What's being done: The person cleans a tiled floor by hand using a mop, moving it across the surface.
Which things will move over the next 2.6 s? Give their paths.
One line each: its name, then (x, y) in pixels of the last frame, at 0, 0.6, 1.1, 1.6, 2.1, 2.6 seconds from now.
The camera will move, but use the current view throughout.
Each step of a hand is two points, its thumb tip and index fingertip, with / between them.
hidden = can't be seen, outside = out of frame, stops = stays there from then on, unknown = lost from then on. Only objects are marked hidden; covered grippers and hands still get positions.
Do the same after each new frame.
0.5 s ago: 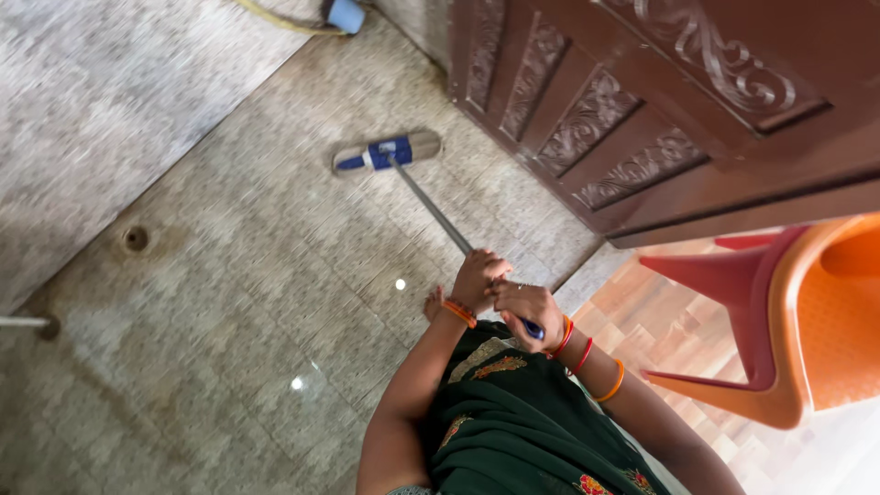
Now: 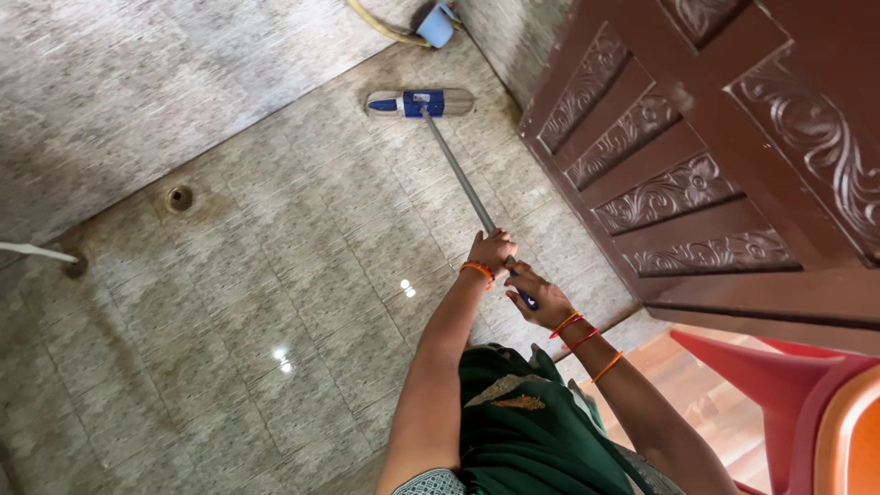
blue flat mop with grey handle: (461, 176) (471, 218) (487, 279) (439, 207) (419, 170) (454, 231)
left hand: (510, 262)/(509, 256) (537, 302)/(534, 300) (570, 359)/(568, 348) (509, 287)/(508, 281) (490, 246)/(492, 238) (546, 279)/(539, 270)
right hand: (508, 297)/(507, 287) (536, 351)/(540, 344) (576, 411)/(564, 399) (502, 327)/(495, 320) (485, 282)/(488, 276) (563, 335)/(561, 327)

